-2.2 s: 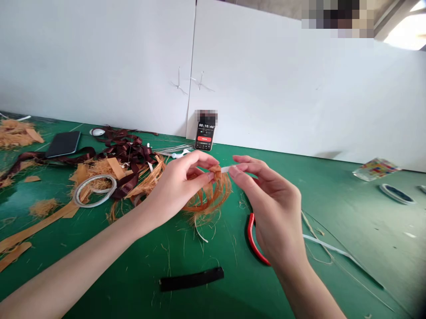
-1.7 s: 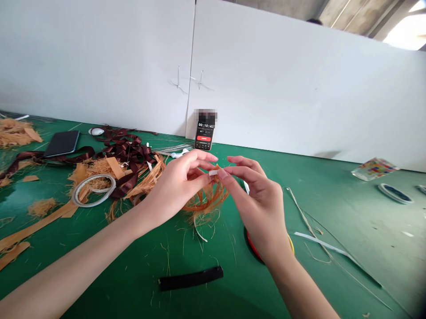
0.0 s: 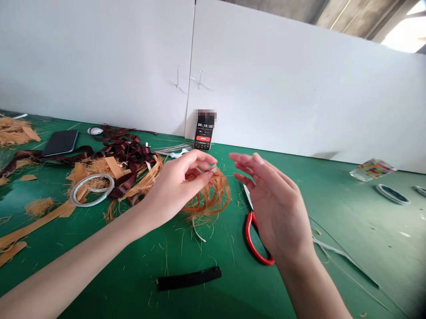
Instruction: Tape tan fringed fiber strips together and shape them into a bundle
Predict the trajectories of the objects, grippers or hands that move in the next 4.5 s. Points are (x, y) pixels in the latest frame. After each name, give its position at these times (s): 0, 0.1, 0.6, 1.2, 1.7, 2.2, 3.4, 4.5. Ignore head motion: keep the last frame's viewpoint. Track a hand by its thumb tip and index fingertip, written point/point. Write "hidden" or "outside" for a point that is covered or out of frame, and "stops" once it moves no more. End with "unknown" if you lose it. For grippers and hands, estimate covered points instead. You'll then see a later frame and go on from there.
tan fringed fiber strip bundle: (209, 195) (209, 195) (210, 198) (206, 199) (206, 200) (206, 200) (199, 193) (206, 195)
long white tape backing strip: (198, 233) (198, 233) (198, 233) (198, 233) (198, 233) (195, 232) (189, 230) (188, 230)
left hand: (216, 171)/(215, 165) (217, 172)/(216, 165) (216, 172)/(216, 165) (212, 174)/(217, 165) (220, 178)/(217, 182) (222, 182)/(218, 185) (215, 169)/(218, 170) (212, 170)/(214, 176)
right hand: (254, 157)/(238, 159) (242, 163)/(247, 148) (225, 175)/(240, 155) (223, 175)/(237, 159) (222, 174)/(233, 161) (245, 182)/(216, 177) (217, 203)/(211, 166) (274, 167)/(217, 163)

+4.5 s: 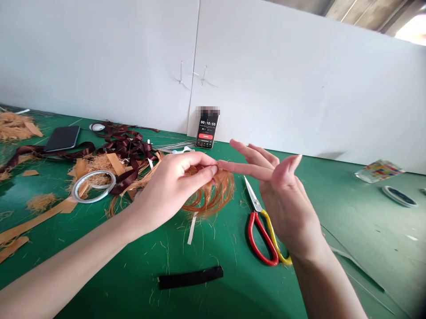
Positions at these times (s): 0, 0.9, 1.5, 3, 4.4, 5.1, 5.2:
tan fringed fiber strip bundle: (210, 193) (208, 195) (209, 198) (207, 206) (203, 209) stops
left hand: (217, 168)/(218, 174) (224, 169)/(220, 181) (226, 171)/(224, 176) (214, 180)/(216, 177) (217, 178)/(220, 176) (201, 178)/(218, 175) (201, 177)/(217, 174)

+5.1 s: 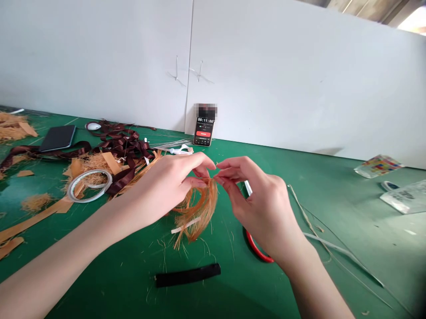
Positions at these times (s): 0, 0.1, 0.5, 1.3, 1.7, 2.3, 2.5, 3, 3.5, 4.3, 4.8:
tan fringed fiber strip bundle: (198, 206) (198, 205) (195, 209) (198, 208) (197, 207) (199, 209) (198, 211) (201, 212) (199, 182) (214, 176) (178, 158)
long white tape backing strip: (185, 225) (185, 225) (177, 230) (185, 226) (185, 226) (185, 226) (181, 228) (180, 228) (195, 219) hidden hidden
left hand: (196, 176)/(214, 171) (197, 174)/(213, 171) (199, 175)/(207, 176) (206, 184)/(209, 179) (206, 174)/(209, 180) (208, 182)/(207, 185) (207, 182)/(212, 172) (196, 196)/(205, 194) (196, 149)/(196, 142) (146, 120)/(146, 108) (97, 91)/(78, 84)
right hand: (227, 179)/(219, 172) (226, 177)/(220, 169) (220, 184)/(213, 175) (219, 180)/(218, 170) (219, 180)/(218, 169) (223, 182)/(219, 169) (219, 183)/(214, 175) (225, 189)/(214, 192) (258, 170)/(243, 174) (279, 161)/(275, 159) (247, 164)/(246, 167)

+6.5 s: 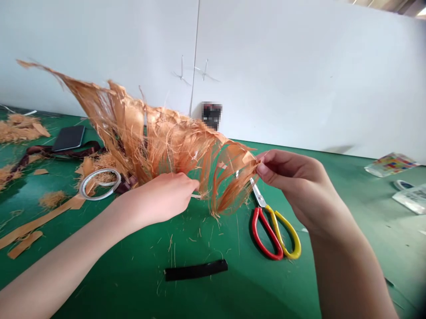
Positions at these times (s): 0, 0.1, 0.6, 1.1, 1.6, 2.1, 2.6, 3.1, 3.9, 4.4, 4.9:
tan fringed fiber strip bundle: (163, 137) (167, 142) (162, 142) (158, 141) (205, 132) (195, 154) (196, 158) (189, 157) (180, 153) (183, 152) (185, 149)
short white tape piece: hidden hidden hidden hidden hidden (212, 176) (212, 182) hidden hidden (245, 211) (243, 218)
right hand: (253, 166)/(254, 169) (251, 167)/(252, 170) (242, 172)/(243, 175) (244, 173)/(244, 176) (256, 165)/(246, 166) (227, 182)/(232, 181) (217, 187)/(214, 182) (235, 185)/(230, 190) (257, 205)/(258, 217) (264, 175)/(267, 189) (210, 193)/(213, 185)

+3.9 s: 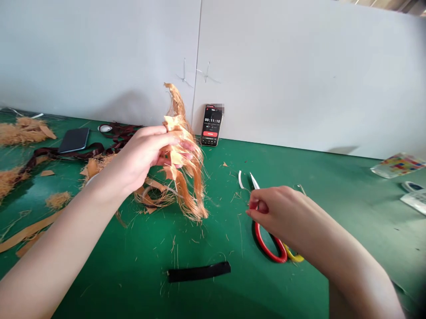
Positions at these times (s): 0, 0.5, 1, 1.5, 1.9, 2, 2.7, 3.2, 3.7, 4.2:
tan fringed fiber strip bundle: (183, 155) (187, 154) (188, 151) (198, 164) (198, 156) (199, 154) (208, 168) (206, 184) (209, 187) (212, 184)
short white tape piece: hidden (248, 212) (247, 220) (244, 233) stops
left hand: (192, 137)/(192, 145) (203, 143)/(204, 148) (220, 163)/(213, 167) (216, 154)/(214, 165) (217, 156)/(215, 157) (216, 154)/(214, 158) (220, 162)/(213, 168) (209, 160)/(213, 169) (204, 160)/(207, 174) (213, 160)/(220, 164)
right hand: (260, 207)/(262, 219) (268, 177)/(270, 190) (213, 195)/(217, 187) (238, 184)/(234, 177) (227, 186)/(229, 172) (228, 185)/(228, 172) (232, 188)/(222, 185) (231, 183)/(221, 180) (231, 180)/(234, 170) (249, 176)/(236, 182)

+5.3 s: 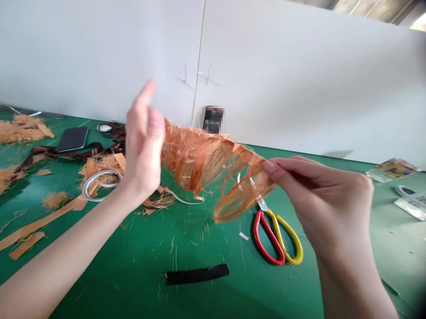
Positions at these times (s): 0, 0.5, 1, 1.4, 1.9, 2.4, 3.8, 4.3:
tan fringed fiber strip bundle: (206, 161) (193, 153) (195, 150) (184, 163) (191, 155) (183, 168) (187, 155) (202, 152)
right hand: (267, 166)/(263, 172) (284, 158)/(281, 158) (266, 161)/(262, 165) (236, 170)/(231, 176) (238, 169)/(237, 175) (228, 171)/(228, 181) (239, 178)/(248, 173) (263, 172)/(283, 167)

